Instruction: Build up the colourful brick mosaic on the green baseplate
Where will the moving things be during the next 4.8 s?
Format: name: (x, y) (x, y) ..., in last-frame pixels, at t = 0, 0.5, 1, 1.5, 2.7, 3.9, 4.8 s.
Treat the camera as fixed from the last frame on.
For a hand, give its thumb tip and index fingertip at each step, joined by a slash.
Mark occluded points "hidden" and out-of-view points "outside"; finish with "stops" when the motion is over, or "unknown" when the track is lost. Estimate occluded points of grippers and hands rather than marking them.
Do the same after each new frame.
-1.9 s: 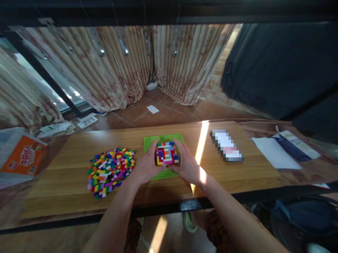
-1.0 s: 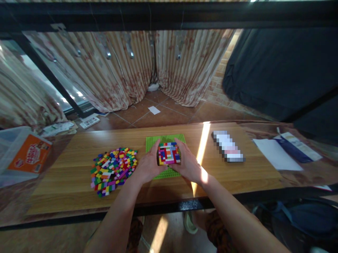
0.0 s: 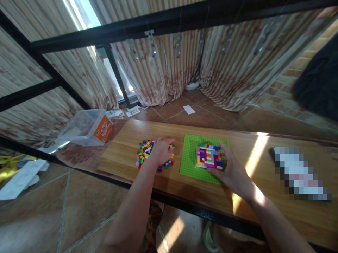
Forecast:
left hand: (172, 148)/(175, 141) (175, 148)/(178, 144) (179, 147)/(182, 149) (194, 146)/(198, 147) (196, 148)/(199, 138) (198, 143)/(200, 140) (199, 144)/(201, 142)
right hand: (207, 165)/(219, 142) (208, 165)/(217, 144) (210, 166)/(219, 143) (218, 161)/(227, 141) (210, 163)/(216, 144) stops

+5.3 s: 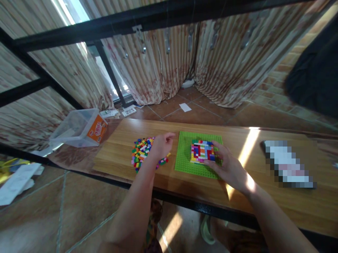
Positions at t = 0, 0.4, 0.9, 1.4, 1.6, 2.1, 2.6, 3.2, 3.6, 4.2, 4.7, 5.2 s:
small yellow brick: hidden hidden hidden (195, 139) (203, 144) (200, 144) (188, 143) (191, 145) (191, 145) (190, 141) (196, 143) hidden
left hand: (171, 141)/(177, 136) (166, 146)/(169, 147) (165, 145)/(168, 146) (197, 142)/(196, 141) (207, 147)/(204, 146) (202, 146)/(200, 145) (189, 144)/(191, 141) (190, 146)/(194, 142) (190, 146)/(194, 143) (191, 142)/(192, 139) (195, 142)/(194, 140) (193, 148)/(195, 142)
right hand: (204, 160)/(210, 141) (204, 160)/(210, 142) (204, 160)/(209, 142) (210, 148)/(208, 142) (205, 146)/(203, 144) (209, 144)/(206, 143) (200, 143)/(196, 143) (196, 142)/(197, 142) (195, 142)/(196, 140) (206, 136)/(204, 135) (201, 140)/(197, 142) (200, 142)/(198, 144)

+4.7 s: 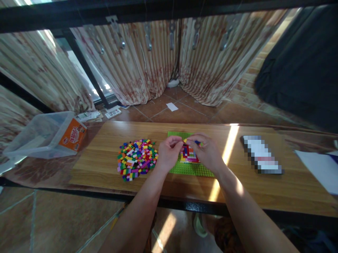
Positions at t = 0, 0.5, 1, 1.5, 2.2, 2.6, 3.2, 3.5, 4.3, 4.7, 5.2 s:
small red brick: hidden hidden hidden hidden hidden (154, 140) (182, 143) (183, 145) (184, 142) (178, 144) (179, 144)
left hand: (183, 142)/(182, 141) (181, 148)/(184, 142) (182, 149)/(184, 143) (183, 149)/(184, 143) (146, 145)/(146, 142) (156, 143)/(158, 140) (184, 148)/(184, 138) (184, 149)/(183, 140) (188, 145)/(185, 144) (180, 141)/(179, 143) (181, 142)/(180, 144)
right hand: (188, 140)/(185, 143) (188, 142)/(186, 144) (184, 141)/(186, 140) (182, 142)/(186, 140) (195, 138)/(195, 135) (197, 136)/(195, 135) (185, 145)/(182, 144) (185, 146)/(181, 148) (186, 144)/(182, 144) (197, 139)/(192, 139) (189, 142)/(189, 141)

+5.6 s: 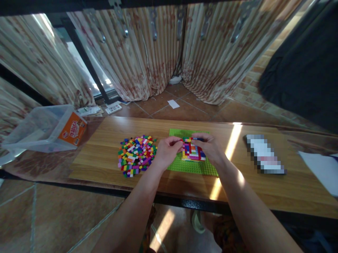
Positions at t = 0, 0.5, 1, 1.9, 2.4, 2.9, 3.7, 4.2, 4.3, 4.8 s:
small red brick: (181, 141) (184, 142) (188, 141) (188, 142) hidden hidden hidden hidden hidden hidden
left hand: (184, 143)/(184, 143) (185, 145)/(187, 143) (191, 143)/(191, 147) (191, 143)/(189, 150) (189, 141)/(188, 147) (187, 142)/(188, 147) (186, 143)/(186, 150) (186, 143)/(188, 146) (185, 143)/(188, 144) (188, 144)/(185, 138)
right hand: (190, 141)/(192, 136) (197, 136)/(195, 133) (191, 142)/(186, 140) (190, 143)/(187, 143) (200, 139)/(197, 138) (200, 138)/(196, 138) (193, 140)/(194, 138) (192, 140)/(194, 137) (194, 140)/(194, 136) (188, 143)/(183, 141)

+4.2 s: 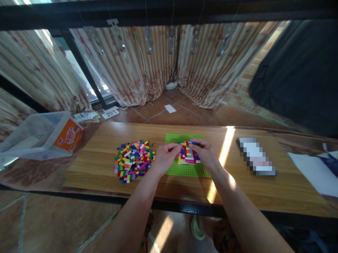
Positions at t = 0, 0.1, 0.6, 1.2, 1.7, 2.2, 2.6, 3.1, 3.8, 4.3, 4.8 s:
left hand: (182, 147)/(184, 150) (181, 147)/(184, 148) (184, 148)/(181, 142) (178, 150)/(177, 145) (180, 153)/(181, 149) (180, 153)/(181, 149) (168, 146)/(169, 143) (154, 144)/(157, 144) (182, 149)/(184, 141) (179, 148)/(182, 142) (177, 150)/(179, 146)
right hand: (188, 144)/(189, 141) (189, 144)/(190, 140) (184, 147)/(179, 146) (197, 144)/(194, 145) (192, 144)/(192, 141) (190, 144)/(192, 139) (191, 144)/(193, 138) (204, 137)/(204, 136) (184, 148)/(180, 147) (200, 143)/(196, 142) (196, 145)/(195, 143)

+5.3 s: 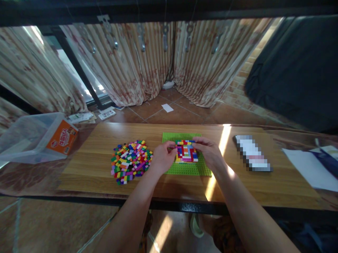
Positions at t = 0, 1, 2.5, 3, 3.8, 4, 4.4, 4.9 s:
left hand: (176, 150)/(177, 146) (143, 143)/(144, 143) (184, 148)/(185, 139) (175, 147)/(174, 140) (178, 150)/(177, 139) stops
right hand: (191, 144)/(193, 140) (195, 141)/(195, 139) (196, 144)/(193, 144) (199, 144)/(196, 146) (197, 145)/(194, 148) (196, 145)/(194, 147) (197, 143)/(195, 144) (193, 139)/(192, 142)

